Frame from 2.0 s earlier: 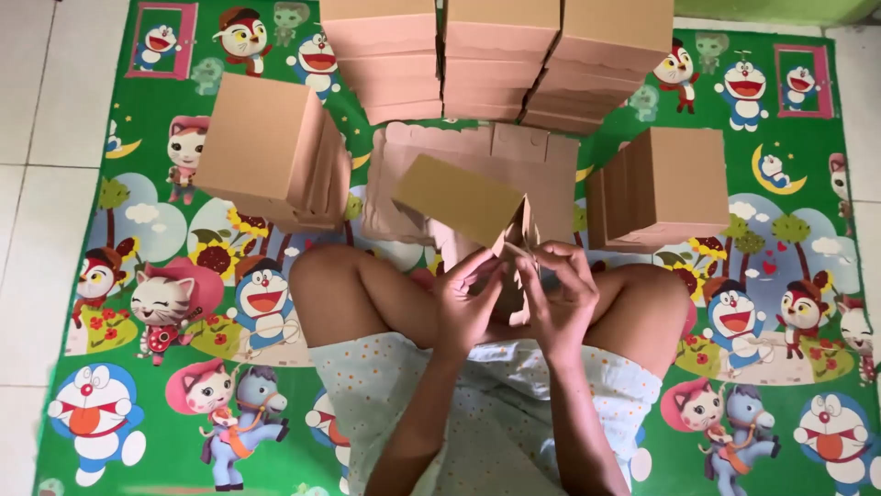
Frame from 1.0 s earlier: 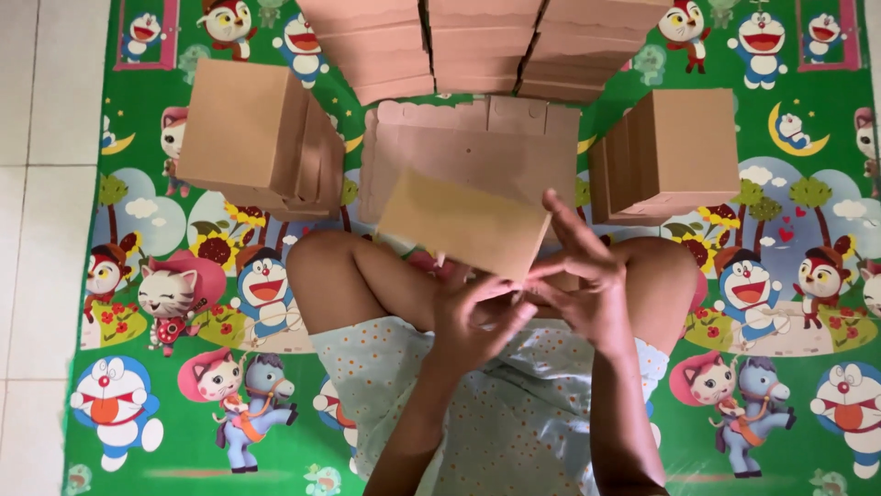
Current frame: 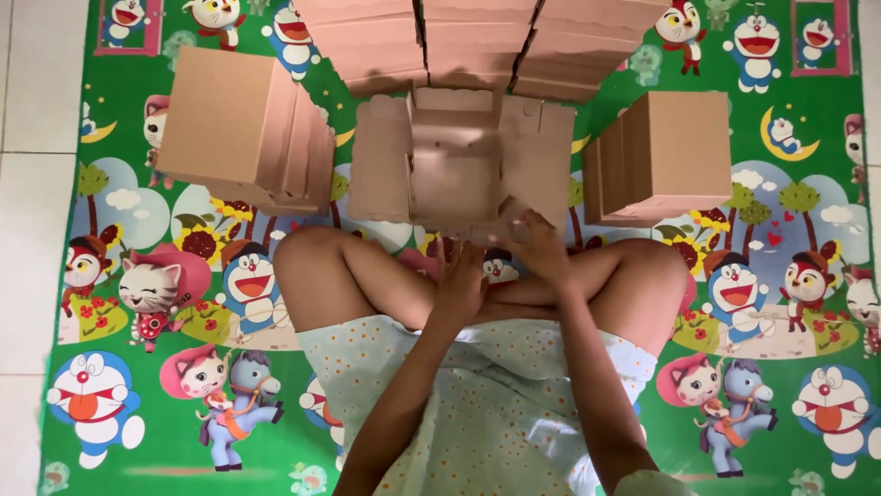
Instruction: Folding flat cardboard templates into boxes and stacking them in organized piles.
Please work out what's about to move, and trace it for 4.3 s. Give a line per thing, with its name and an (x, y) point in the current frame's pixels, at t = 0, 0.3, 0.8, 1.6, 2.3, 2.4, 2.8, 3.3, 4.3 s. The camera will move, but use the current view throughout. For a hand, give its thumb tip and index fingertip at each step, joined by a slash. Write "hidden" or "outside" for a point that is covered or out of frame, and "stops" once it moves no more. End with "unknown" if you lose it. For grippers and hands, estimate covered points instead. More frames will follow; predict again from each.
small brown cardboard box with hinged lid: (456, 165) (447, 160) (444, 159) (433, 169) (434, 173) (435, 172) (438, 179) (431, 179) (441, 191)
left hand: (485, 277)/(483, 250) (496, 228)/(494, 226) (475, 232)/(479, 230) (469, 244)/(471, 245) (478, 248)/(468, 233) (479, 245)/(467, 231) (491, 262)/(475, 244) (476, 261)/(459, 269) (464, 188)/(468, 188)
right hand: (492, 240)/(517, 223) (485, 201)/(512, 197) (501, 207)/(502, 210) (479, 227)/(483, 230) (476, 245)/(478, 244) (474, 245)/(480, 239) (476, 254)/(480, 254) (478, 225)/(484, 233) (500, 228)/(501, 227)

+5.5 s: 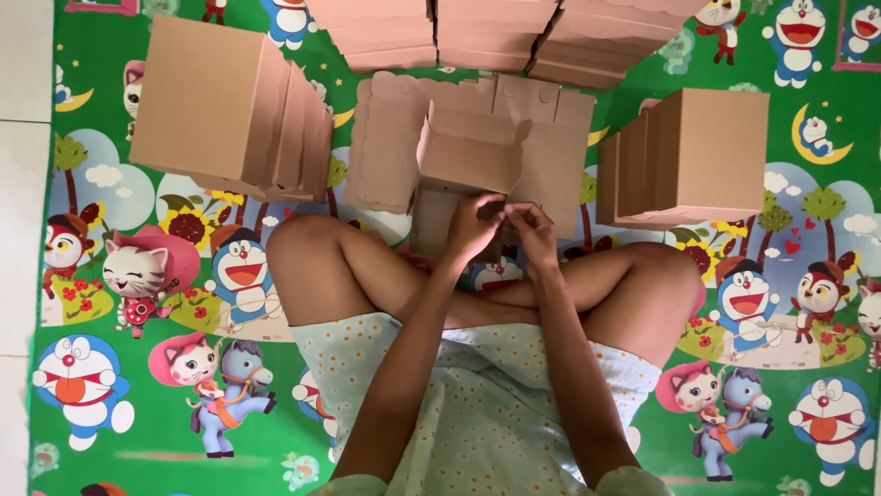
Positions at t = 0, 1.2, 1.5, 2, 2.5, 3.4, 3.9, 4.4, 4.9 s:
small brown cardboard box with hinged lid: (465, 182) (462, 188) (461, 187) (474, 175) (474, 166) (449, 174) (441, 177) stops
left hand: (504, 209)/(503, 192) (490, 266)/(495, 276) (494, 271)/(496, 277) (461, 245)/(475, 227) (439, 212)/(440, 216) (460, 212)/(451, 210) (453, 224)/(466, 208) (457, 218)/(469, 205) (460, 225)/(473, 207)
right hand: (508, 206)/(508, 208) (501, 201)/(505, 226) (508, 210)/(513, 220) (515, 165)/(526, 120) (481, 270)/(477, 255) (503, 223)/(503, 220) (470, 221)/(479, 221) (465, 221)/(475, 221) (466, 217)/(470, 218)

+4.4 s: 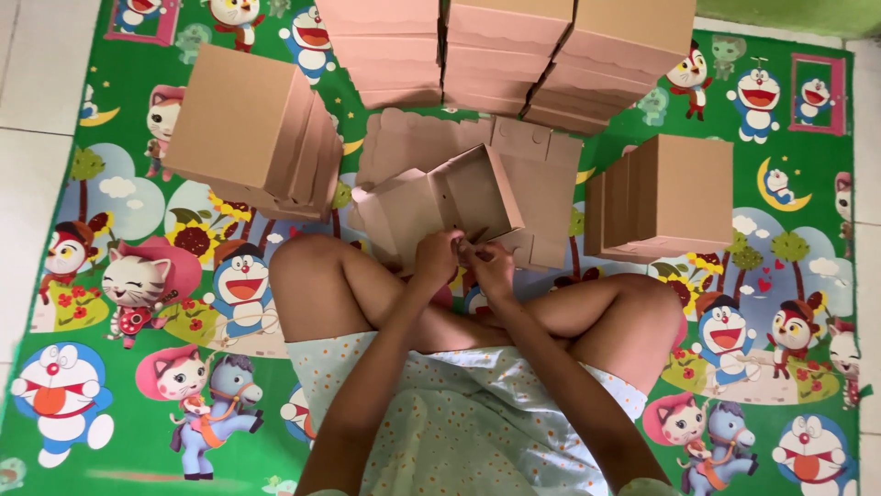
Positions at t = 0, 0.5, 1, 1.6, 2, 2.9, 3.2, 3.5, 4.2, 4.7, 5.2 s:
small brown cardboard box with hinged lid: (440, 207) (437, 204) (435, 197) (467, 199) (479, 217) (468, 218) (473, 221) (475, 211) (479, 248) (458, 245) (449, 250)
left hand: (454, 247)/(465, 235) (457, 251)/(470, 236) (456, 244)/(461, 241) (457, 238)/(459, 247) (415, 234)/(402, 234) (423, 273)/(413, 236) (444, 240)/(417, 206) (462, 209)/(472, 207) (478, 222)/(473, 210) (464, 254)/(463, 239) (465, 260)/(450, 253)
right hand: (461, 250)/(470, 251) (462, 246)/(466, 248) (491, 245)/(480, 243) (494, 254)/(492, 252) (527, 204)/(537, 193) (492, 238)/(517, 225) (510, 172)/(523, 171) (541, 185)/(534, 179) (524, 226)/(527, 222) (485, 241)/(486, 239) (479, 263)/(481, 255)

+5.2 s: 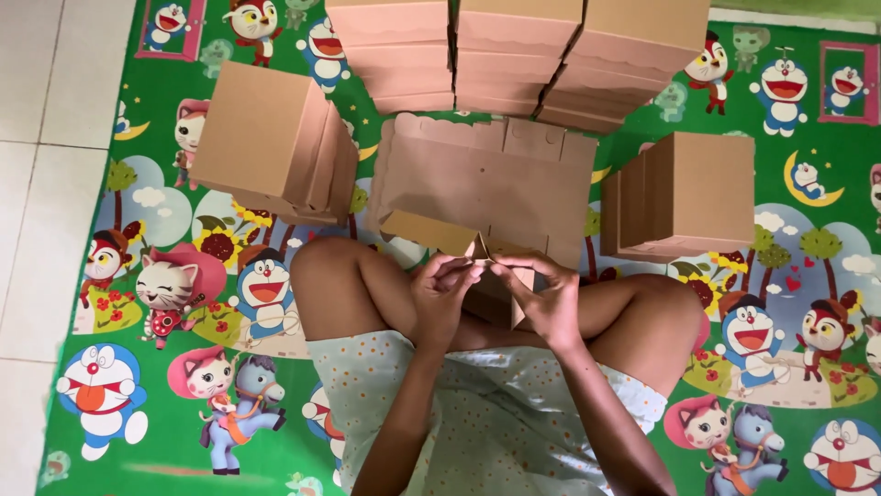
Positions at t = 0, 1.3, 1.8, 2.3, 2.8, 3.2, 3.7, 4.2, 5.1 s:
small brown cardboard box with hinged lid: (463, 259) (467, 253) (516, 222) (478, 226) (473, 218) (475, 218) (474, 224) (474, 226) (479, 233)
left hand: (479, 268)/(465, 261) (482, 260)/(491, 270) (494, 288)/(464, 252) (481, 274)/(471, 269) (485, 276)/(414, 262) (509, 280)/(503, 273) (505, 283)/(502, 274) (504, 287)/(500, 274) (512, 285)/(516, 270)
right hand: (492, 273)/(494, 264) (490, 281)/(489, 222) (502, 216)/(473, 204) (529, 241)/(548, 233) (520, 268)/(519, 280) (515, 277)/(517, 279) (511, 272)/(512, 281) (513, 279)/(510, 289) (506, 282)/(512, 288)

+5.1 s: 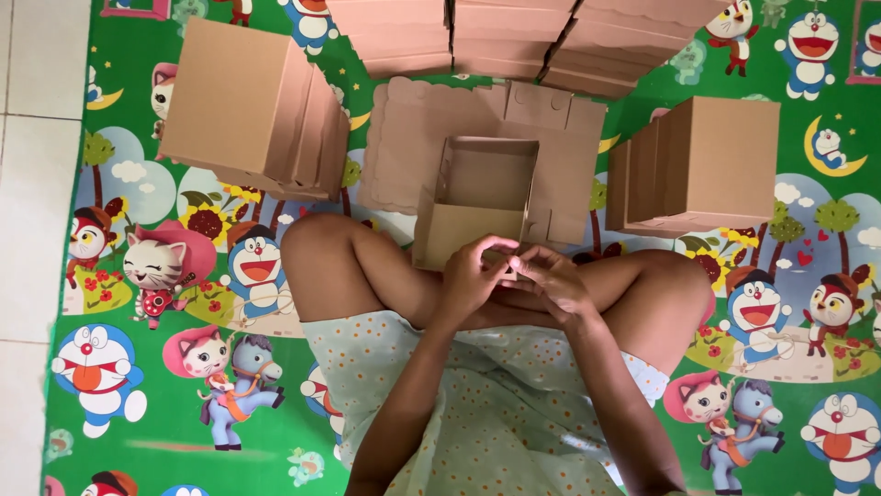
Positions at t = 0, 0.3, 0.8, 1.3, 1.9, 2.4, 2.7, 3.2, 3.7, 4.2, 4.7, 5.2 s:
small brown cardboard box with hinged lid: (479, 207) (473, 203) (476, 197) (496, 190) (458, 198) (472, 205) (464, 192) (478, 181) (477, 184) (478, 172) (472, 176) (470, 184)
left hand: (513, 263)/(518, 247) (524, 267)/(510, 254) (505, 255)/(496, 257) (473, 226)/(455, 201) (464, 216)/(413, 194) (419, 178)/(380, 171) (405, 153)/(399, 147) (421, 133)/(425, 119) (446, 173)/(420, 133) (443, 199)/(439, 199) (442, 188)/(428, 209) (423, 158)/(419, 126)
right hand: (508, 259)/(514, 264) (534, 236)/(518, 248) (521, 247)/(511, 249) (557, 222)/(555, 210) (511, 211)/(510, 205) (476, 152)/(485, 149) (498, 137)/(497, 129) (535, 132)/(530, 111) (531, 164)/(537, 126) (517, 185)/(522, 200) (518, 177)/(504, 162) (527, 178)/(523, 134)

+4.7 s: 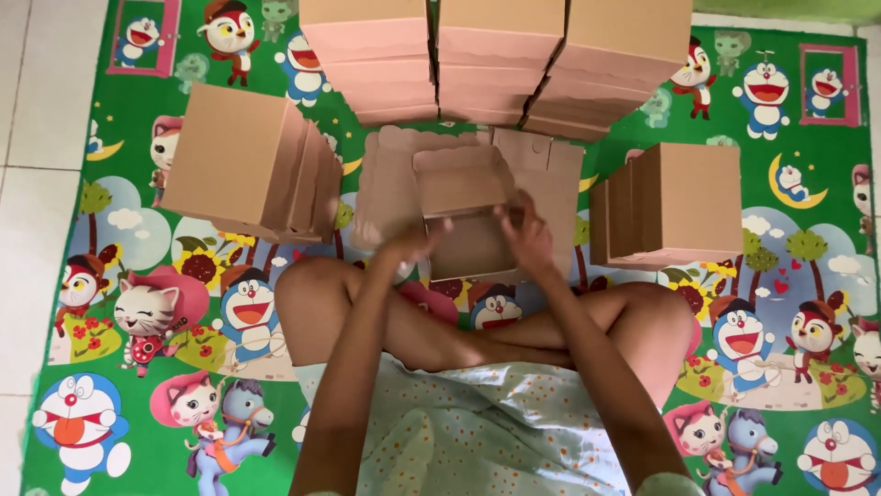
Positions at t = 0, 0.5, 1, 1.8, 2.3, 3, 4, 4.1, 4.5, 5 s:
small brown cardboard box with hinged lid: (467, 211) (465, 218) (468, 252) (465, 258) (466, 261) (482, 370) (732, 193) (737, 190) (754, 195) (753, 199)
left hand: (439, 223)/(426, 243) (420, 195)/(415, 166) (414, 269)/(420, 210) (432, 272)/(423, 236) (448, 262)/(429, 259) (438, 403)/(420, 343) (370, 341)/(388, 322) (371, 342)/(388, 322) (375, 337)/(394, 323) (411, 326)/(431, 311)
right hand: (510, 211)/(497, 198) (519, 212)/(513, 172) (526, 259)/(501, 232) (495, 278)/(504, 247) (495, 283)/(489, 250) (538, 393)/(539, 319) (779, 241)/(760, 253) (784, 240)/(769, 246) (796, 247)/(775, 263) (706, 282)/(746, 272)

